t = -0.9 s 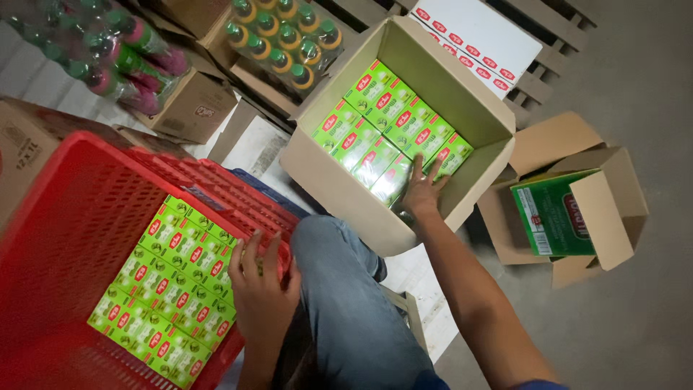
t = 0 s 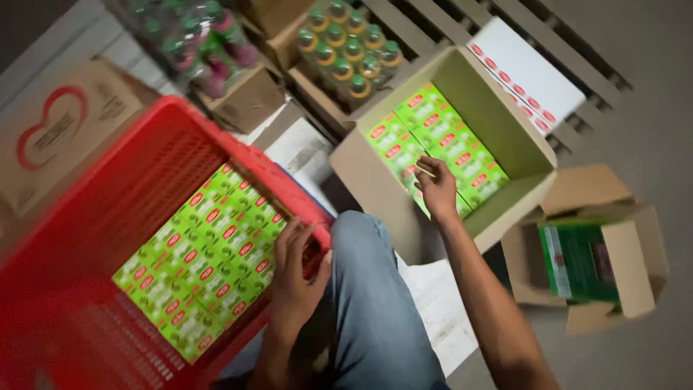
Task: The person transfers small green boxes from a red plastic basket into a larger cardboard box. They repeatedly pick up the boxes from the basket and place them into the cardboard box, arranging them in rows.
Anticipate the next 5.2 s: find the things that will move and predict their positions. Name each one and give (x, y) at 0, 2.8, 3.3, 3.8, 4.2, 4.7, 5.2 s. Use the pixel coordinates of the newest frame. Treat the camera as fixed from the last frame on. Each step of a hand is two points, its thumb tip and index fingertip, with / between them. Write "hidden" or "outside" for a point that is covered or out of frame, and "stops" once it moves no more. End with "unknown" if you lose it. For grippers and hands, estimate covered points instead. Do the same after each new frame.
small green tea box: (133, 272) (141, 271) (131, 266) (84, 266) (196, 231) (348, 225) (406, 179)
left hand: (329, 260)/(313, 231) (144, 287)/(108, 276) (132, 288)/(103, 268) (93, 304)/(42, 301) (192, 286)/(133, 253) (346, 267)/(313, 217) (368, 250)/(363, 211)

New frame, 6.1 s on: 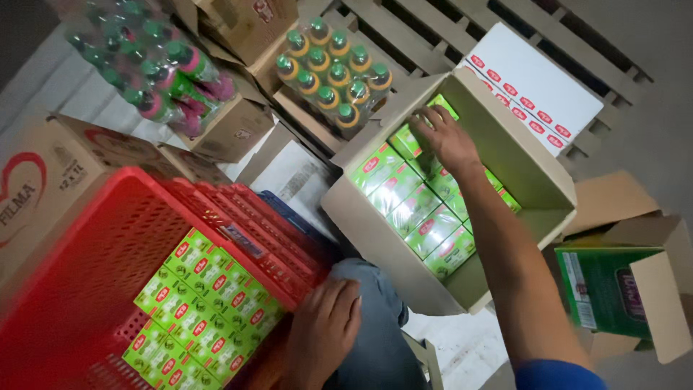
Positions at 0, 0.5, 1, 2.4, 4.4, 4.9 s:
left hand: (360, 304)/(360, 291) (360, 306)/(359, 294) (359, 305)/(360, 296) outside (154, 351)/(120, 344) (135, 342)/(123, 335)
right hand: (433, 145)/(408, 120) (431, 155)/(428, 122) (453, 180)/(423, 137) (266, 336)/(269, 310) unknown

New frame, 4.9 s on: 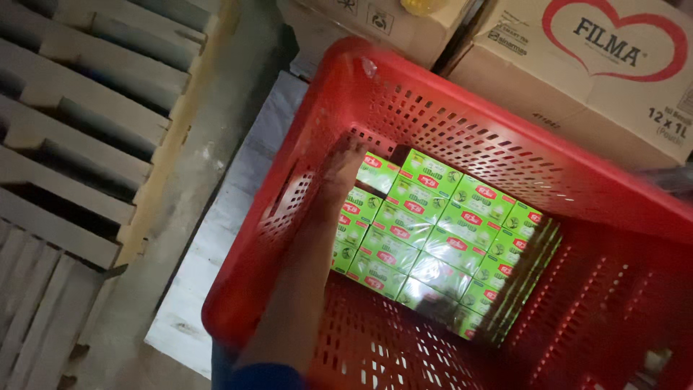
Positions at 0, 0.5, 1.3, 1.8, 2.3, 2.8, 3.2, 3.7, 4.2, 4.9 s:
small green tea box: (376, 172) (405, 178) outside outside outside outside outside outside outside outside
left hand: (362, 158)/(370, 145) (383, 214)/(386, 175) outside outside outside outside outside outside outside outside

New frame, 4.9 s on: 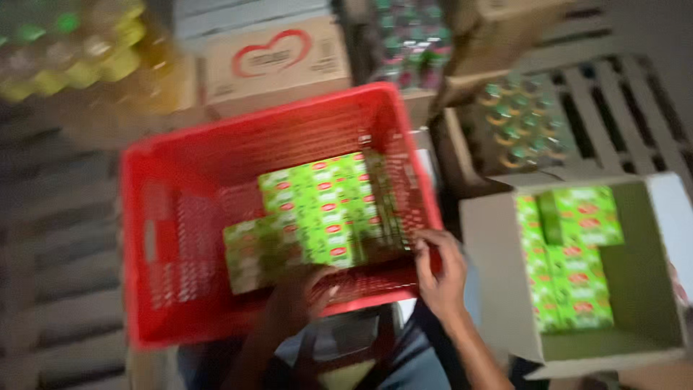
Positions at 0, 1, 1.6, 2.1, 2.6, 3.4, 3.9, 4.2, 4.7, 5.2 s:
small green tea box: (249, 235) (261, 230) (255, 223) (249, 222) (235, 202) (447, 273) (525, 266) (579, 287) (581, 258) (587, 259)
left hand: (335, 295)/(338, 277) (254, 234)/(237, 221) (238, 230)/(237, 213) (253, 236)/(237, 216) (240, 226)/(218, 199) (447, 320)/(448, 255) (497, 306)/(515, 256) (473, 302)/(494, 264) (464, 294)/(484, 263) (469, 293)/(484, 266)

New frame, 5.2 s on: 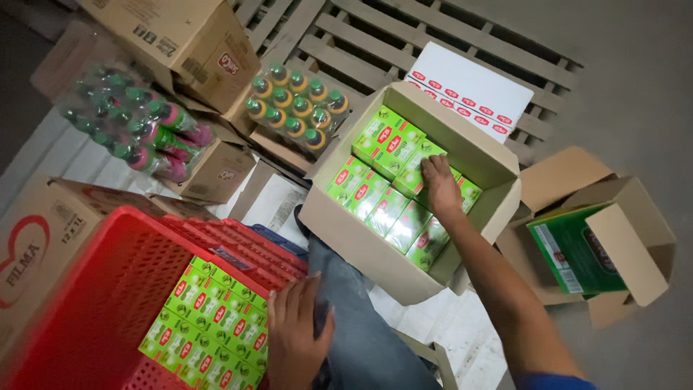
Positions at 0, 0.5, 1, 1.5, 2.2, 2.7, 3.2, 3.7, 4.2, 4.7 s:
left hand: (330, 314)/(318, 284) (333, 317)/(323, 287) (315, 331)/(304, 307) outside outside outside outside outside outside outside
right hand: (428, 181)/(422, 175) (424, 196)/(419, 165) (422, 203)/(412, 166) (272, 269)/(271, 267) (239, 372)/(242, 358) (299, 306)/(300, 326) (265, 331)/(252, 341) (332, 318)/(306, 294) (270, 347)/(267, 340) (242, 355)/(231, 345)

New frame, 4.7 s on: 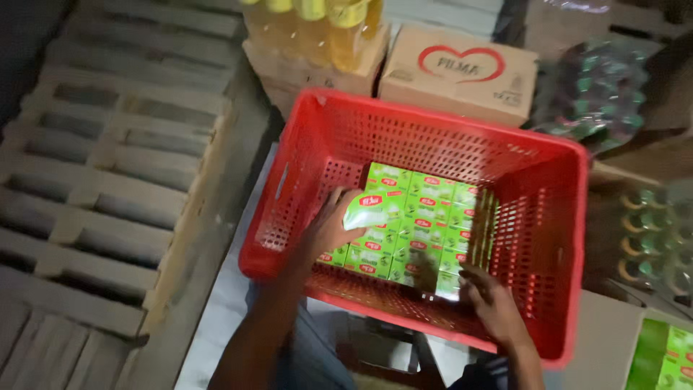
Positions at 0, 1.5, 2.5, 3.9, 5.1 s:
small green tea box: (371, 209) outside outside outside hidden
left hand: (364, 236)/(362, 199) outside/(617, 364) (536, 373)/(564, 347) (543, 377)/(572, 352) (366, 298)/(356, 273)
right hand: (469, 291)/(462, 273) outside outside outside (434, 320)/(434, 295)

